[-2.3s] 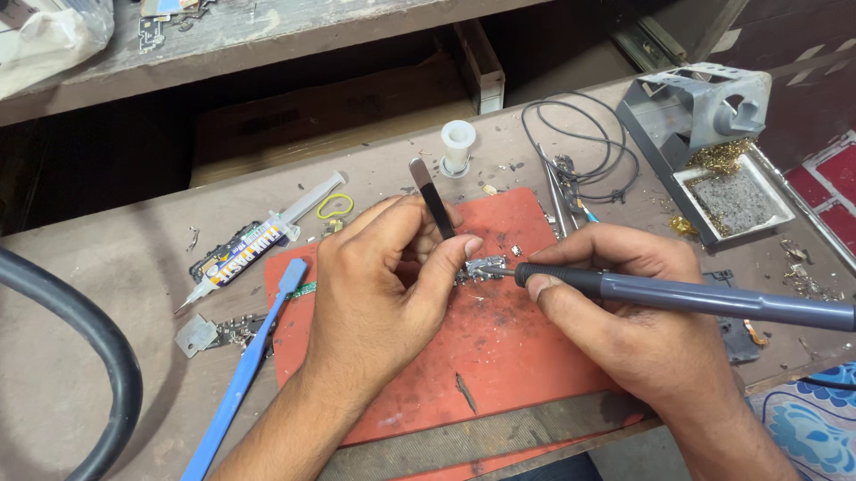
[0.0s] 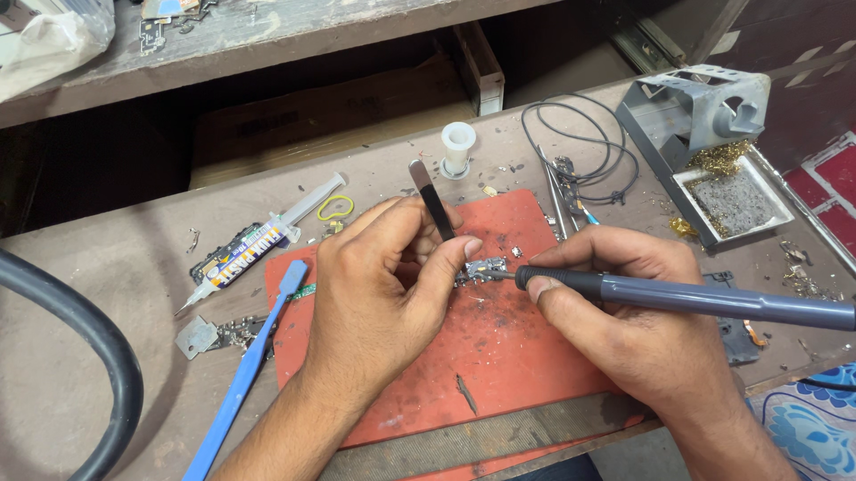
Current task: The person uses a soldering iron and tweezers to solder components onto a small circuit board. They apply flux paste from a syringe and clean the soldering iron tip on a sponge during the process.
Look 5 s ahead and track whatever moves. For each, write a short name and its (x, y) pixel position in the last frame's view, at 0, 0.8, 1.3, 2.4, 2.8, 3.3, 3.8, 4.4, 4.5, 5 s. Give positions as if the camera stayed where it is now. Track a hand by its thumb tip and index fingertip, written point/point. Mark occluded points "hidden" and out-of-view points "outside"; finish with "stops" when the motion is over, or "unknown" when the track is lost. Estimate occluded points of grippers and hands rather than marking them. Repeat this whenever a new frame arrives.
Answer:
blue-grey soldering iron: (669, 294) (669, 295) (669, 295) (668, 293) (668, 294) (668, 295) (667, 295) (660, 300) (649, 308) (614, 327)
black tweezers: (437, 212) (435, 212) (435, 212) (428, 212) (427, 211) (402, 202) (420, 214) (422, 212) (424, 212) (427, 207)
left hand: (466, 240)/(419, 270) (466, 237)/(421, 268) (466, 237)/(422, 267) (460, 237)/(424, 259) (461, 236)/(436, 247) (444, 222)/(422, 213) (458, 235)/(427, 253) (455, 233)/(436, 242) (455, 235)/(435, 243) (462, 233)/(435, 248)
right hand: (541, 287)/(536, 276) (541, 288)/(537, 277) (541, 288)/(536, 277) (542, 284)/(538, 273) (540, 279)/(537, 269) (544, 274)/(537, 256) (542, 271)/(537, 244) (541, 267)/(532, 235) (531, 262)/(521, 220) (521, 277)/(508, 227)

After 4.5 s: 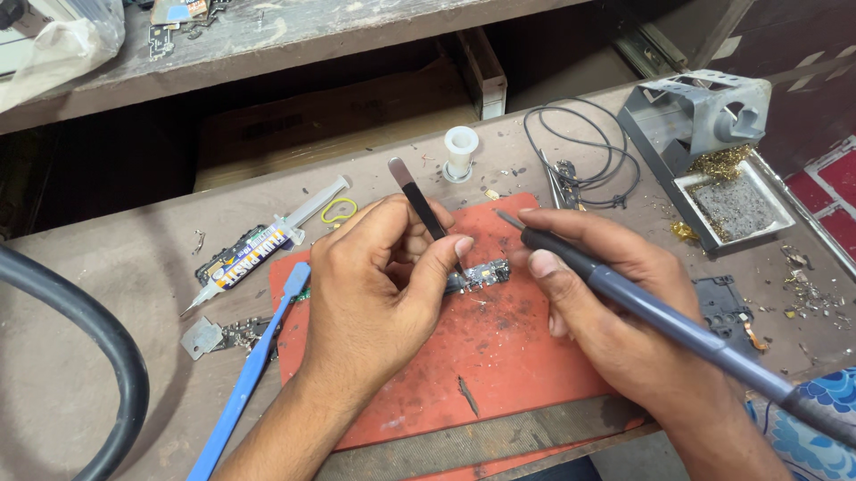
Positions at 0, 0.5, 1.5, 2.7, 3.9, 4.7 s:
blue-grey soldering iron: (651, 310) (617, 329) (596, 344) (646, 312) (731, 299) (734, 295)
black tweezers: (427, 214) (430, 209) (439, 213) (412, 203) (375, 227) (375, 227)
flux paste syringe: (266, 247) (266, 247) (266, 247) (266, 247) (297, 223) (304, 124)
left hand: (458, 236)/(437, 245) (464, 235)/(437, 249) (472, 237)/(449, 236) (446, 223)/(426, 202) (283, 238)/(281, 187) (305, 154)/(299, 101)
right hand: (533, 264)/(523, 222) (523, 278)/(510, 229) (514, 314)/(495, 234) (541, 255)/(539, 201) (638, 219)/(626, 206) (641, 214)/(627, 203)

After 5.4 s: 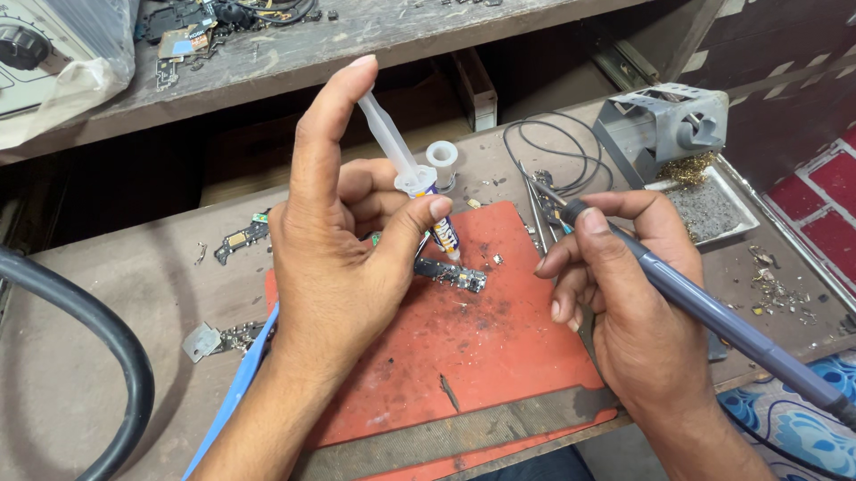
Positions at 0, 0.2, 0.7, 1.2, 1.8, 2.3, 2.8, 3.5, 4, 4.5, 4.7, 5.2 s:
blue-grey soldering iron: (685, 294) (686, 295) (684, 297) (685, 298) (683, 296) (679, 295) (679, 299) outside outside (846, 214) (843, 210) (826, 210)
black tweezers: (355, 238) (355, 238) (355, 238) (355, 238) (355, 238) (355, 238) (355, 238) (570, 123) (704, 87) (682, 92) (679, 95) (670, 92)
flux paste syringe: (419, 184) (417, 187) (424, 192) (431, 195) (407, 170) (298, 200) (324, 240) stops
left hand: (434, 200)/(354, 55) (427, 199)/(351, 66) (435, 205)/(370, 79) (437, 208)/(383, 87) (410, 190)/(329, 41) (300, 228)/(308, 166) (335, 249)/(324, 225) (562, 172)/(556, 151) (671, 123)/(664, 97) (656, 125)/(645, 95) stops
right hand: (595, 220)/(584, 212) (593, 220)/(583, 212) (592, 222)/(581, 213) (589, 223)/(576, 217) (594, 223)/(580, 215) (585, 229)/(572, 221) (578, 245)/(578, 216) (811, 223)/(794, 202) (751, 182)/(757, 176) (725, 171)/(737, 159) (724, 178)/(736, 164) (717, 167)/(728, 166)

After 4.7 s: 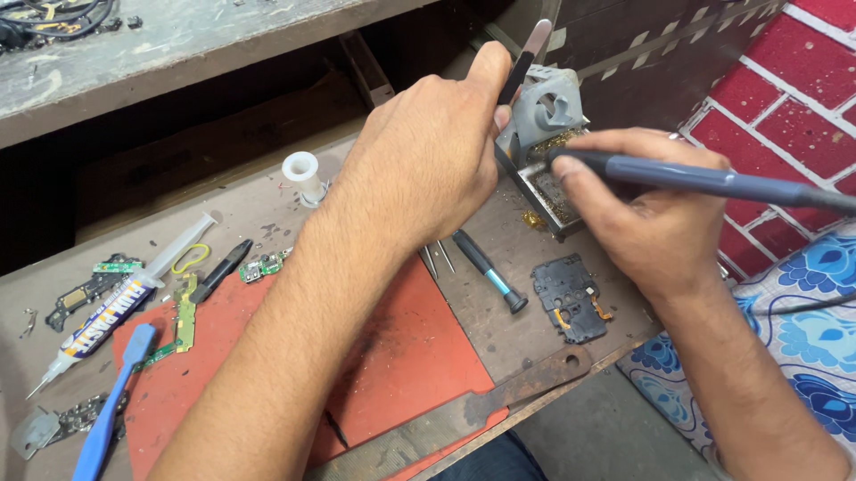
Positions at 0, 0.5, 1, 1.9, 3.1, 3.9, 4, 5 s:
black tweezers: (515, 79) (504, 76) (496, 85) (500, 80) (498, 90) stops

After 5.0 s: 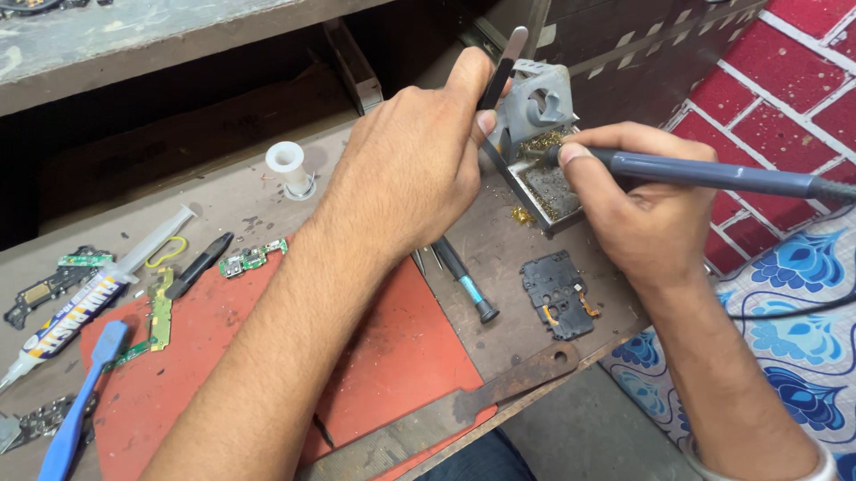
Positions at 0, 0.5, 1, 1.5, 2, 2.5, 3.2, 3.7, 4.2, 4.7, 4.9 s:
blue-grey soldering iron: (675, 171) (667, 173) (751, 155) (748, 162) (599, 197) (559, 206) stops
black tweezers: (495, 84) (497, 86) (494, 81) (454, 20) (214, 115) (263, 154) (295, 149) (304, 152) stops
white plastic solder spool: (290, 171) (290, 171) (290, 171) (290, 171) (290, 171) (278, 171) (336, 179) (342, 184) stops
left hand: (485, 117)/(470, 92) (485, 116)/(473, 88) (484, 115)/(472, 88) (449, 60)/(435, 27) (271, 171)/(234, 138) (284, 180)/(278, 149) (330, 185)/(331, 171) (336, 187)/(338, 188) (332, 190)/(339, 179) stops
right hand: (571, 144)/(569, 134) (574, 140)/(577, 130) (676, 128)/(669, 146) (716, 114)/(680, 142) (528, 180)/(519, 184) (496, 187)/(488, 192) (503, 191)/(493, 194) stops

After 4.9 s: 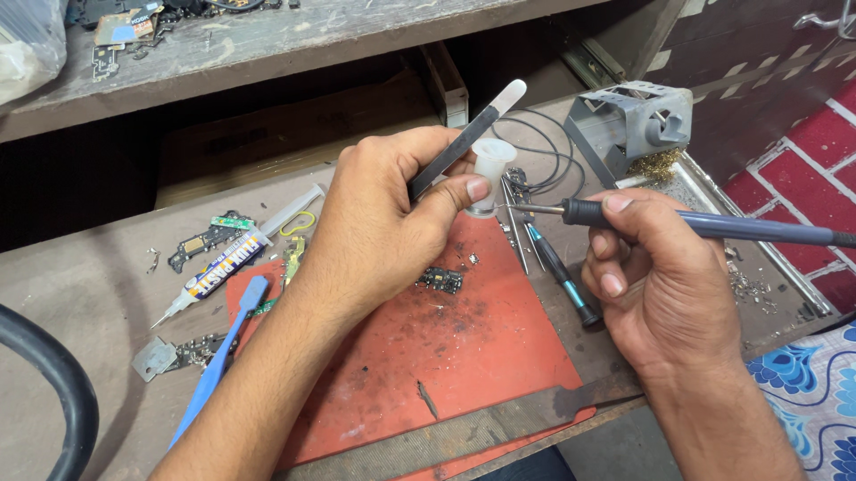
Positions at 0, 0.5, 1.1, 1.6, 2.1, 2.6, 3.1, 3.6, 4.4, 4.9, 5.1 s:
blue-grey soldering iron: (690, 223) (693, 226) (691, 228) (662, 239) (653, 245) (637, 252) (574, 297) (516, 333) (569, 307) (632, 304) (632, 295)
black tweezers: (457, 147) (409, 152) (374, 102) (352, 233) (365, 240) (366, 238) (367, 238) (361, 237) (370, 239) stops
white plastic solder spool: (488, 176) (420, 171) (412, 171) stops
left hand: (472, 180)/(475, 170) (418, 170)/(415, 146) (389, 157)/(397, 127) (386, 258)/(379, 237) (401, 260)/(387, 243) (400, 257)/(388, 244) (402, 253)/(385, 252) (400, 254)/(383, 249) (407, 256)/(385, 262) (410, 258)/(387, 261) (409, 258)/(390, 256)
right hand: (624, 202)/(614, 203) (622, 204)/(612, 209) (620, 205)/(602, 209) (586, 225)/(563, 217) (563, 239)/(545, 227) (552, 242)/(531, 224) (487, 260)/(472, 242) (474, 302)/(447, 283) (483, 263)/(480, 194) (513, 269)/(511, 237) (511, 282)/(505, 258)

